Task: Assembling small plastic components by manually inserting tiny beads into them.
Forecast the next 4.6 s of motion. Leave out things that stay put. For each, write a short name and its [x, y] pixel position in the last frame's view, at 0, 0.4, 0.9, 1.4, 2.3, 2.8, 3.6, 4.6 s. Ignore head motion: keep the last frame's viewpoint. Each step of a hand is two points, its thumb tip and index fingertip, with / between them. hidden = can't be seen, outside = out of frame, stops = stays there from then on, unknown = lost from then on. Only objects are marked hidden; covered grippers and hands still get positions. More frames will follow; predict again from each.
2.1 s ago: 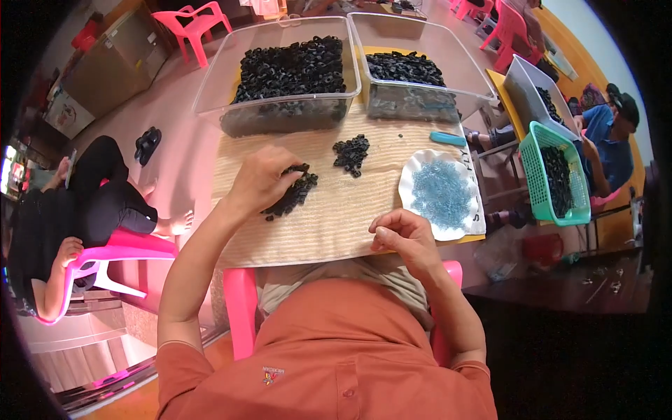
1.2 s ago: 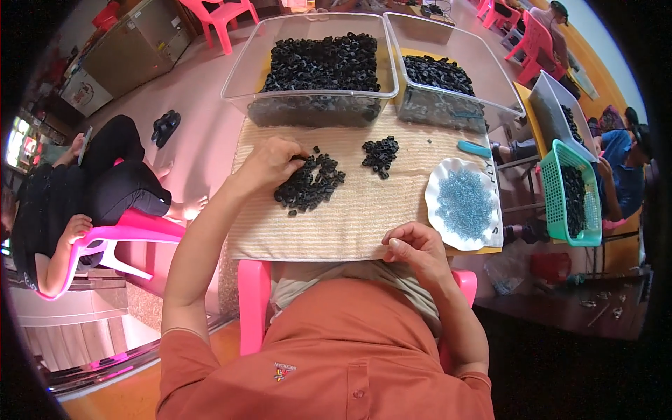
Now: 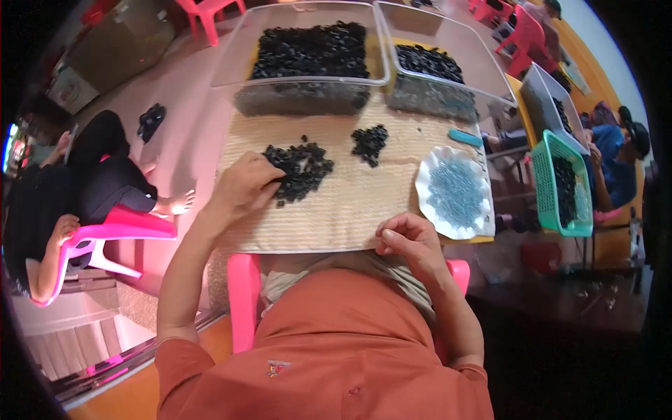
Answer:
black plastic housing: hidden [271, 184] hidden hidden hidden [369, 226] hidden hidden
left hand: [275, 186]/[280, 174] [268, 190]/[275, 173] [310, 225]/[321, 215] [321, 225]/[327, 221] [351, 232]/[355, 230] [373, 231]/[373, 226] [439, 206]/[432, 205] [429, 203]/[429, 199]
right hand: [387, 232]/[384, 230] [426, 237]/[428, 233] [442, 215]/[441, 208] [439, 213]/[441, 207] [435, 213]/[440, 215] [444, 210]/[445, 205] [442, 213]/[448, 207] [453, 202]/[445, 210]

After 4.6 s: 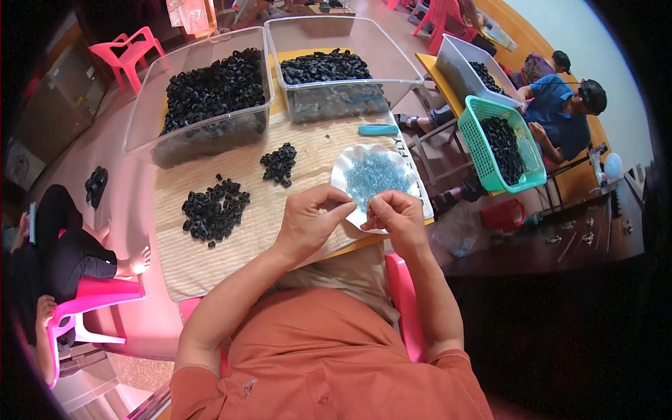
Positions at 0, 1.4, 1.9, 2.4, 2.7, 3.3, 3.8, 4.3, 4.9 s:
black plastic housing: hidden [308, 237] [295, 229] [288, 222] stops
small black plastic cap: hidden hidden [293, 180] [311, 195] [305, 203] [293, 218] [292, 221] stops
left hand: [349, 207]/[348, 203] [310, 247]/[309, 235] [297, 234]/[292, 225] [290, 228]/[287, 220] [289, 227]/[288, 218] [289, 228]/[289, 217] [289, 229]/[282, 219] stops
right hand: [375, 199]/[369, 208] [309, 228]/[321, 228] [291, 185]/[296, 177] [299, 200]/[303, 195] [302, 210]/[302, 205] [296, 219]/[293, 215] [295, 223]/[293, 220] [293, 220]/[288, 220] [294, 216]/[288, 220]

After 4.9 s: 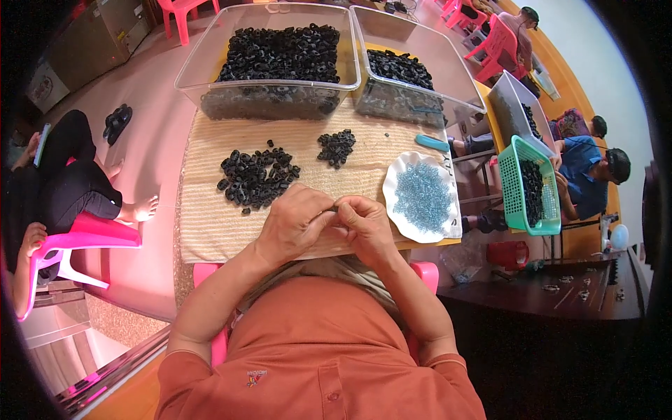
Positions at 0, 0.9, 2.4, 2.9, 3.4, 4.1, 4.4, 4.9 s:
black plastic housing: hidden hidden hidden [277, 159] [284, 184] [307, 212] [313, 218] [355, 214]
left hand: [329, 215]/[330, 205] [332, 221]/[337, 211] [276, 162]/[283, 153] [276, 165]/[278, 154] [281, 191]/[284, 180] [306, 219]/[307, 209] [312, 224]/[313, 213] [359, 222]/[362, 214]
right hand: [342, 203]/[333, 205] [342, 210]/[336, 198] [344, 214]/[337, 210] [365, 221]/[359, 213] [408, 217]/[406, 204] [403, 216]/[405, 213] [403, 214]/[407, 211] [416, 211]/[421, 209]

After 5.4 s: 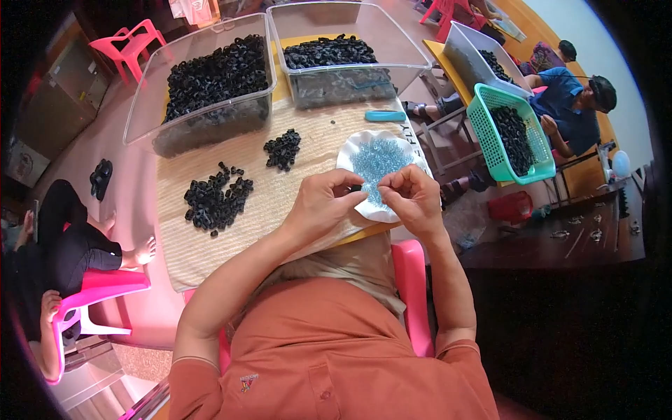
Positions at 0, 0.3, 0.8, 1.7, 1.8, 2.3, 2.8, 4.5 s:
black plastic housing: [356, 188] hidden hidden [339, 212] [338, 213] hidden hidden [303, 213]
tiny translucent blue bead: [379, 187] [369, 193] [363, 197] [347, 208] [345, 208] [336, 212] [330, 213] hidden
left hand: [361, 196]/[360, 185] [364, 196]/[364, 186] [357, 200]/[356, 192] [339, 220]/[341, 208] [336, 221]/[338, 207] [324, 208]/[324, 201] [318, 210]/[318, 204] [304, 220]/[308, 210]
right hand: [381, 189]/[391, 187] [375, 196]/[385, 193] [369, 202]/[370, 196] [353, 209]/[355, 203] [351, 211]/[352, 205] [343, 218]/[346, 210] [335, 219]/[340, 214] [312, 144]/[298, 128]

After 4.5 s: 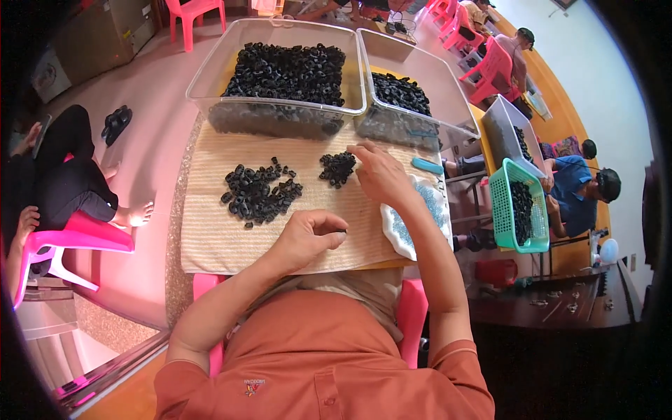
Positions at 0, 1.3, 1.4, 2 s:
right hand: [362, 170]/[354, 151] [357, 175]/[354, 166] stops

